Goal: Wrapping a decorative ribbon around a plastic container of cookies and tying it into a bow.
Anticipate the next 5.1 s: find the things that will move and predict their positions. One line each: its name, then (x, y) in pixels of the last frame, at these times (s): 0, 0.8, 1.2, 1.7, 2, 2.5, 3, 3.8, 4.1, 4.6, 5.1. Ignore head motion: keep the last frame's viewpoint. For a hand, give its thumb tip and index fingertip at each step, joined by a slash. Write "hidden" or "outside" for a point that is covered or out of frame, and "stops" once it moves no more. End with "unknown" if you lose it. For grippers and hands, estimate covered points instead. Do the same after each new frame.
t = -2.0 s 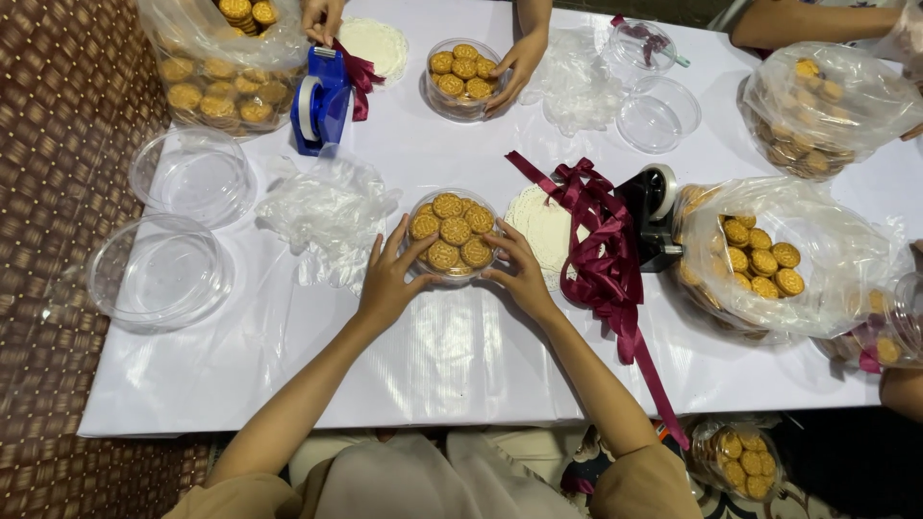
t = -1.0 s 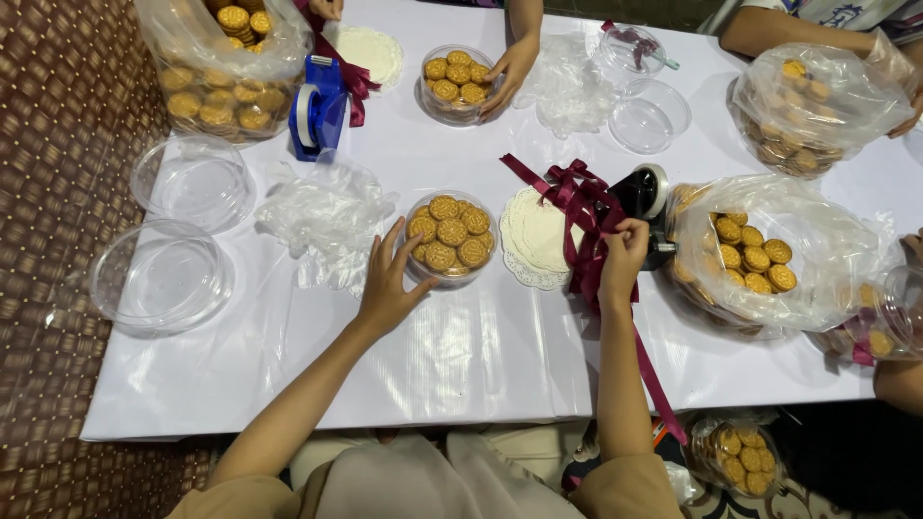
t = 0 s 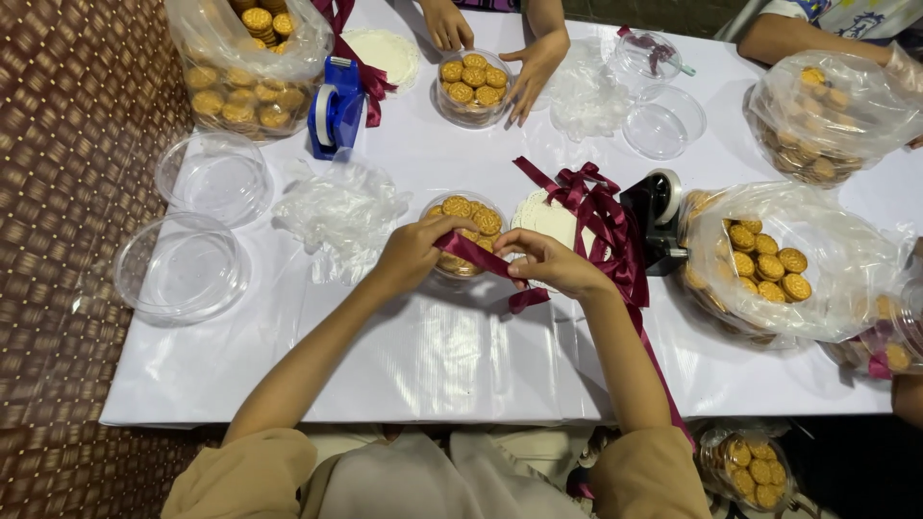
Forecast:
round clear plastic container of cookies: (461, 235) (461, 235) (461, 235) (461, 235) (461, 235) (461, 235) (460, 229) (482, 242) (483, 275) (469, 278) (471, 263)
maroon satin ribbon strip: (487, 261) (462, 298) (469, 275) (463, 274) (463, 277) (379, 267) stops
left hand: (433, 242)/(469, 230) (404, 314)/(414, 316) (382, 283)/(385, 278) (368, 273)/(379, 263) (363, 272)/(379, 257) (401, 220)/(401, 200) (433, 230)/(400, 194) (470, 278)/(437, 209) (470, 307)/(441, 243) (456, 293)/(431, 244) (436, 260)/(431, 231)
right hand: (509, 271)/(497, 247) (542, 301)/(538, 306) (565, 280)/(555, 277) (563, 275)/(554, 265) (560, 278)/(554, 274) (573, 210)/(564, 198) (501, 222)/(512, 199) (524, 237)/(528, 207) (524, 270)/(526, 243) (507, 272)/(510, 248) (516, 256)/(511, 232)

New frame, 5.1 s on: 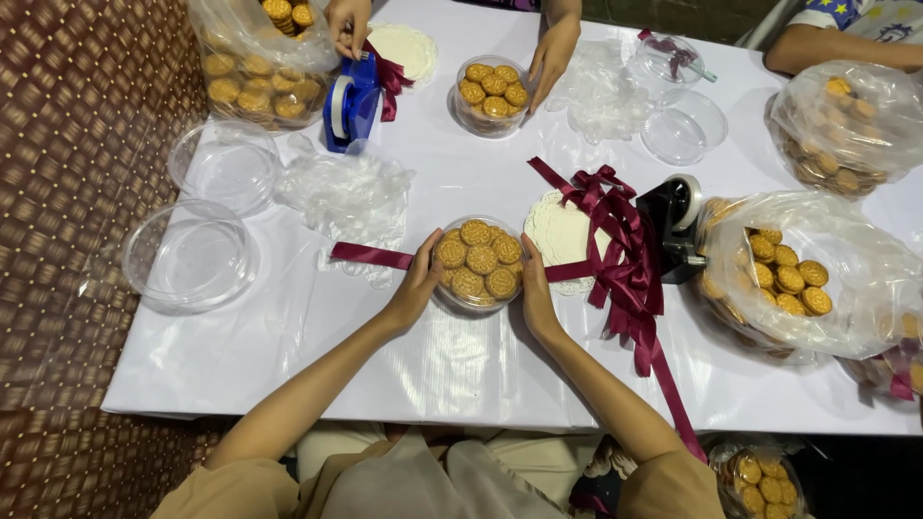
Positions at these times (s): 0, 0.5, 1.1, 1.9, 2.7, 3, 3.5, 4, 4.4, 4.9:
maroon satin ribbon strip: (389, 258) (389, 258) (426, 264) (431, 257) (499, 234) (506, 215) (515, 205) (525, 194) (520, 194) (505, 207)
left hand: (444, 260)/(439, 231) (431, 260)/(437, 238) (399, 267)/(395, 249) (391, 248)/(386, 236) (453, 290)/(465, 261) (462, 294)/(475, 262) (462, 293)/(475, 258) (454, 298)/(466, 245) stops
right hand: (525, 259)/(520, 234) (540, 255)/(541, 226) (541, 292)/(549, 283) (568, 246)/(574, 235) (508, 276)/(506, 259) (512, 272)/(501, 254) (515, 272)/(508, 251) (540, 265)/(563, 248) (530, 266)/(545, 245) (529, 258)/(547, 237)

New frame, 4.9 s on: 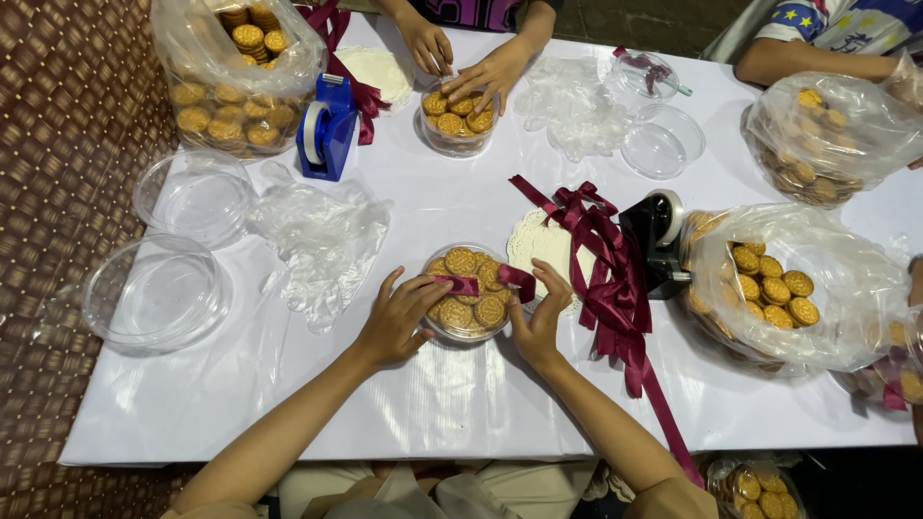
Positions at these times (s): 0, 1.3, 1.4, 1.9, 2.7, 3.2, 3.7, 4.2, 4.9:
left hand: (435, 340)/(450, 286) (443, 329)/(454, 300) (443, 330)/(455, 301) (443, 331)/(457, 302) (444, 330)/(457, 301) (445, 330)/(457, 301) (444, 332)/(456, 304) (443, 337)/(452, 300) (446, 346)/(460, 308)
right hand: (511, 291)/(529, 270) (671, 268)/(677, 270) (672, 266)/(677, 269) (682, 269)/(686, 271) (680, 298)/(689, 305) (672, 316)/(680, 320) (526, 283)/(523, 279) (469, 299)/(470, 296) (460, 296)/(461, 293)

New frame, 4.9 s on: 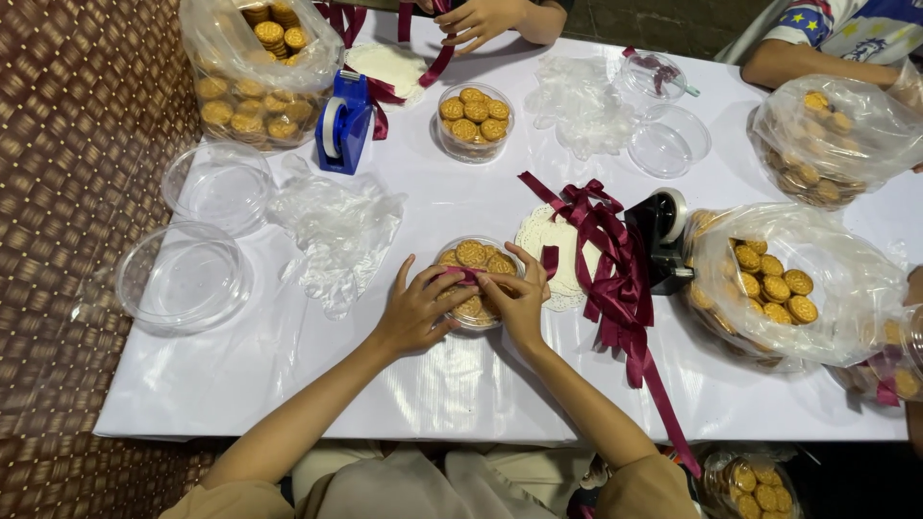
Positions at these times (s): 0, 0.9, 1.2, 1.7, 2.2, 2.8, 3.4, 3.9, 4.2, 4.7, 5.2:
right hand: (477, 278)/(477, 275) (473, 281)/(478, 262) (475, 281)/(508, 245) (480, 258)/(508, 234) (572, 247)/(576, 270) (550, 262)/(552, 260) (536, 260)/(534, 270) (498, 270)/(499, 271) (487, 270)/(490, 270) (481, 272)/(493, 241) (483, 272)/(498, 235)

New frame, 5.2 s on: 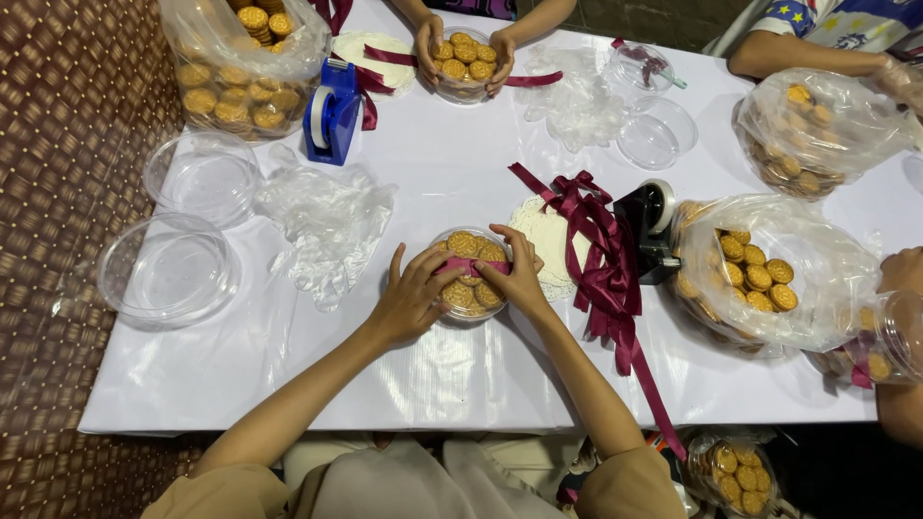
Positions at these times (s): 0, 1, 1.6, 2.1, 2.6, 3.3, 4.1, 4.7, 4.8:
maroon satin ribbon strip: (472, 267) (491, 267) stops
right hand: (475, 265)/(490, 228) (474, 264)/(489, 229) (667, 242)/(665, 242) (673, 250)/(674, 253) (672, 249)/(675, 254) (674, 258)/(678, 264) (679, 275)/(681, 281) stops

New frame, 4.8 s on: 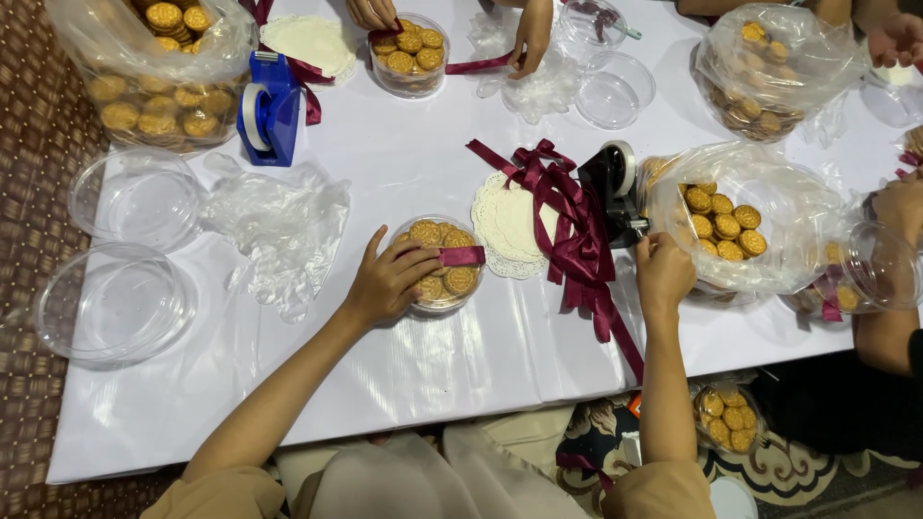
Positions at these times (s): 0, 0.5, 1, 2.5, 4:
right hand: (647, 240)/(651, 245) (640, 241)/(646, 244) (644, 264)/(651, 270) (461, 242)/(465, 233) (444, 267)/(468, 244)

